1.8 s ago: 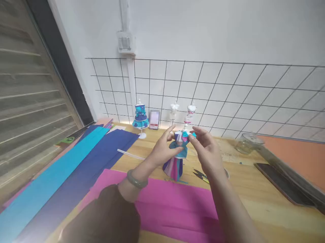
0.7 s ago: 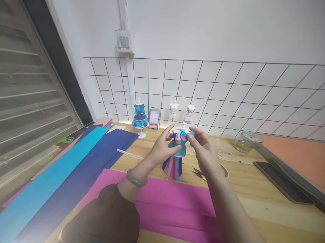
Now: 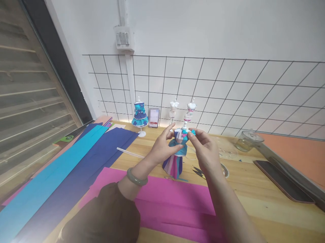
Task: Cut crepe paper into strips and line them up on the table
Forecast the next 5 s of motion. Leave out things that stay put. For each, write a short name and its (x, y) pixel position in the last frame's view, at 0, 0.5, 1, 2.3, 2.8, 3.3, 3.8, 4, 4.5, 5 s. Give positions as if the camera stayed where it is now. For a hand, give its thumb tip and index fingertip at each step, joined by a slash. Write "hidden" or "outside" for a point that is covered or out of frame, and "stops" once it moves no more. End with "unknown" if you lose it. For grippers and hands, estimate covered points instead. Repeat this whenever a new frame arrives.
mini mannequin in turquoise bow dress with striped skirt: (177, 151) (177, 151) (177, 151) (177, 151) (177, 150) (168, 140) (168, 141) (169, 142) (175, 135) (176, 133)
left hand: (183, 147)/(175, 124) (183, 146)/(175, 123) (183, 138)/(181, 126) (184, 144)/(180, 126) (182, 146)/(178, 125) (170, 133)/(162, 116) (169, 132)/(161, 115) (171, 134)/(164, 116) (161, 126)/(154, 113) (156, 122)/(151, 112)
right hand: (190, 133)/(189, 130) (189, 132)/(188, 129) (188, 133)/(187, 129) (190, 133)/(188, 129) (202, 128)/(192, 128) (181, 154)/(175, 144) (174, 154)/(166, 141) (168, 148)/(165, 140) (173, 137)/(172, 134) (174, 136)/(173, 133)

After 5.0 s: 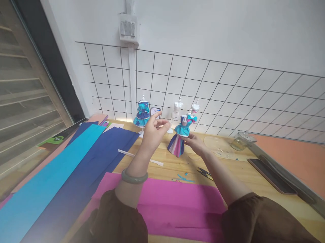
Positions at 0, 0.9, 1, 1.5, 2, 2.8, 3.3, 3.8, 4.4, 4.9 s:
yellow and black thread snips: (206, 174) (206, 174) (206, 174) (206, 174) (208, 173) (237, 173) (244, 178) (254, 185) stops
small turquoise paper scraps: (184, 178) (184, 178) (184, 178) (184, 178) (184, 178) (192, 171) (189, 175) (185, 186) (208, 171) (219, 179)
left hand: (170, 124)/(162, 112) (187, 129)/(185, 128) (187, 129)/(185, 130) (197, 145)/(191, 153) (189, 172)/(187, 172) (190, 167)/(188, 171) (185, 169)/(184, 172) (180, 180)/(180, 184) (202, 169)/(202, 170) (219, 177)/(213, 176)
right hand: (181, 137)/(179, 134) (218, 156)/(217, 165) (222, 159)/(221, 170) (231, 165)/(222, 170) (221, 176)/(221, 182) (244, 173)/(241, 170) (237, 170)/(232, 167) (216, 183)/(208, 179) (207, 195)/(200, 194) (217, 181)/(209, 177)

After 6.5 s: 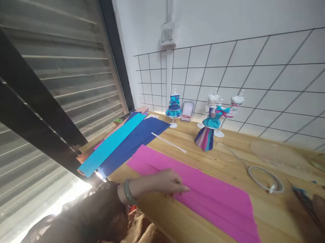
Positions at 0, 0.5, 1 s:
magenta crepe paper sheet: (190, 187) (176, 177) (173, 177)
left hand: (190, 191)/(179, 196) (148, 182)/(149, 177) (139, 173)/(147, 173)

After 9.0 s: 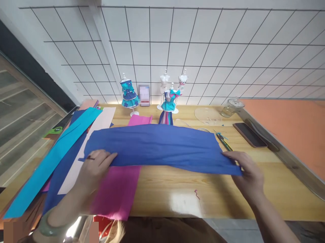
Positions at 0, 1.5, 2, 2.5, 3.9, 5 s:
dark blue crepe paper sheet: (160, 147) (166, 154) (164, 155) (165, 155) (162, 158) (165, 159)
left hand: (110, 161)/(117, 156) (137, 133)/(137, 135) (148, 165)/(150, 159) (150, 170)/(156, 167) (140, 174)/(143, 173) (119, 175)/(120, 166)
right hand: (229, 163)/(223, 156) (209, 143)/(206, 137) (209, 183)/(204, 174) (218, 178)/(209, 170) (219, 175)/(215, 177) (215, 171)/(212, 171)

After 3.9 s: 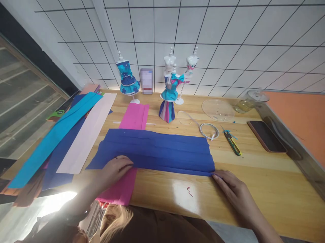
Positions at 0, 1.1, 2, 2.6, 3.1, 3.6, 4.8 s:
left hand: (130, 165)/(134, 165) (110, 163)/(114, 155) (107, 152)/(104, 159) (106, 151)/(106, 153) (106, 155)/(105, 155) (106, 157)/(102, 158) (161, 192)/(165, 170)
right hand: (216, 178)/(211, 179) (212, 173)/(209, 171) (211, 170)/(209, 169) stops

